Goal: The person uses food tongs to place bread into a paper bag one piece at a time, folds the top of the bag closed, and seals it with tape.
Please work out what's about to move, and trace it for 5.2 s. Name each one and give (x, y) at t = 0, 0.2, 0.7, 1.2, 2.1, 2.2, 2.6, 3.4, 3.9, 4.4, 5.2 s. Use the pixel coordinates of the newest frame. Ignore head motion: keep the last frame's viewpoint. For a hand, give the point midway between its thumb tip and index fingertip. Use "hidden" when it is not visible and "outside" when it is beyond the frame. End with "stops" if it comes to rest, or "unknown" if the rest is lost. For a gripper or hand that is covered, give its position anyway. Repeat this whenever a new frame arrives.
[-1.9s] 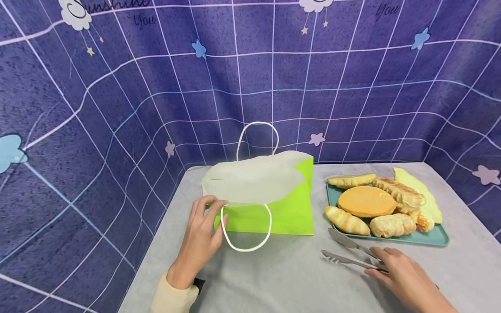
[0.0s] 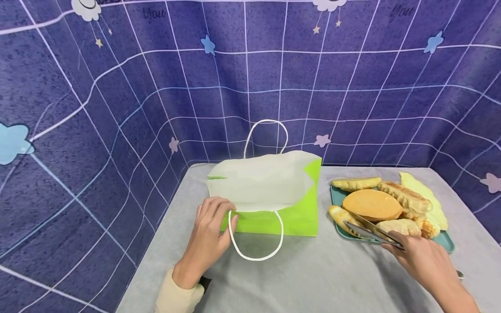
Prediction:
metal food tongs: (379, 234) (379, 233) (383, 227) (390, 222) (342, 199) (338, 197) (321, 188) (348, 195) (399, 213) (425, 214) (423, 223)
small striped bread roll: (348, 221) (349, 220) (346, 207) (348, 195) (296, 172) (291, 170) (279, 165) (284, 210) stops
left hand: (231, 214) (229, 214) (230, 215) (231, 216) (232, 218) (232, 218) (234, 218) (234, 218) (236, 219) stops
right hand: (382, 243) (381, 241) (387, 237) (395, 238) (347, 208) (343, 204) (326, 196) (347, 202) (397, 225) (427, 227) (428, 239)

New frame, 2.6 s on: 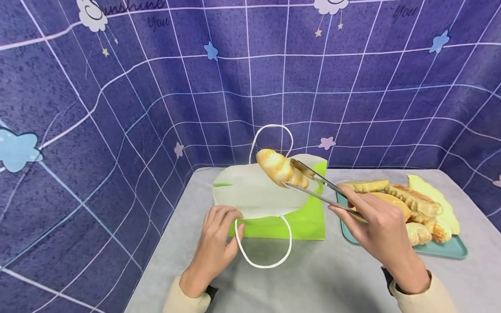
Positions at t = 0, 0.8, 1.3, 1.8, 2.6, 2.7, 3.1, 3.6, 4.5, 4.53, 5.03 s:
metal food tongs: (324, 191) (352, 199) (406, 217) (432, 217) (432, 226) (432, 227) (433, 229) (428, 225) (415, 226) stops
small striped bread roll: (282, 169) (288, 214) stops
flat oval orange bread: (389, 204) (389, 204) (389, 204) (389, 204) (389, 204) (389, 204) (389, 204) (389, 204) (373, 210) stops
right hand: (329, 200) (351, 206) (404, 229) (436, 231) (438, 243) (437, 245) (436, 245) (429, 241) (415, 233) stops

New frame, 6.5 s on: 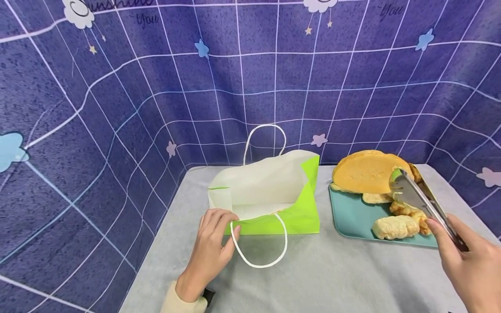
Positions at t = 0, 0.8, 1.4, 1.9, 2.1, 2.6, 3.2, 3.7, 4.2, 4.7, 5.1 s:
metal food tongs: (427, 205) (397, 192) (335, 182) (313, 183) (322, 181) (357, 189) (404, 198) (432, 207) (436, 212) (437, 218) (431, 217)
flat oval orange bread: (371, 173) (336, 158) (280, 163) (270, 192) (260, 203) stops
right hand: (430, 222) (396, 207) (333, 198) (316, 198) (324, 199) (358, 204) (401, 218) (432, 222) (439, 226) (439, 231) (435, 230)

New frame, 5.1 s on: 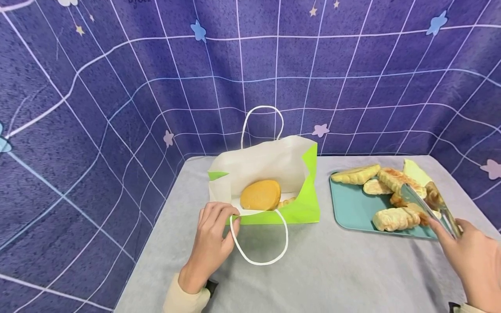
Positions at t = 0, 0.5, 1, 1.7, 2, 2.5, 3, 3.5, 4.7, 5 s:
metal food tongs: (434, 211) (424, 209) (426, 210) (433, 212) (431, 210) (418, 203) (407, 203) (361, 198) (306, 187) (300, 190)
long ridged toasted bread: (401, 183) (403, 183) (404, 184) (408, 181) (406, 177) (388, 169) (360, 159) (309, 164) (264, 166) (269, 192)
right hand: (438, 224) (425, 221) (423, 221) (429, 221) (430, 219) (420, 215) (406, 210) (361, 208) (309, 194) (306, 198)

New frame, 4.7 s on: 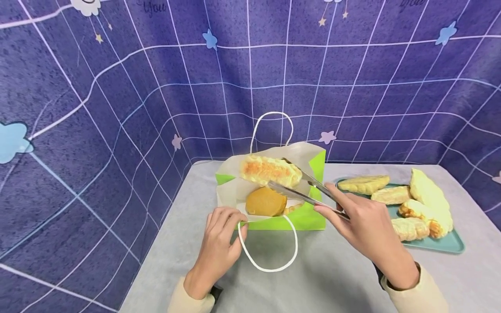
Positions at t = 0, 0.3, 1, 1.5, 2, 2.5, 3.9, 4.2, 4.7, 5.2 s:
metal food tongs: (313, 193) (307, 196) (338, 193) (383, 183) (419, 189) (423, 196) (389, 182) (390, 184) (391, 186) (395, 183)
long ridged toasted bread: (271, 171) (274, 196) stops
right hand: (316, 200) (312, 204) (342, 206) (384, 196) (422, 203) (425, 209) (396, 199) (395, 202) (395, 203) (400, 204)

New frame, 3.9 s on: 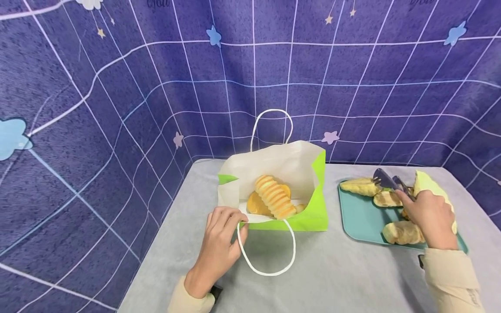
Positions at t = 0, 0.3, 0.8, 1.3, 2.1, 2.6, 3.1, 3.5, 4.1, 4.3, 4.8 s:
metal food tongs: (395, 184) (395, 186) (396, 188) (400, 185) (416, 176) (430, 173) (418, 164) (379, 166) (326, 189) (331, 189) (379, 184)
tapered pale yellow bread: (362, 187) (362, 187) (363, 186) (367, 184) (372, 165) (377, 156) (360, 147) (325, 153) (276, 201) (284, 208) (284, 208)
right hand: (401, 202) (399, 205) (400, 205) (405, 206) (420, 195) (435, 194) (421, 187) (384, 191) (328, 204) (334, 204) (381, 202)

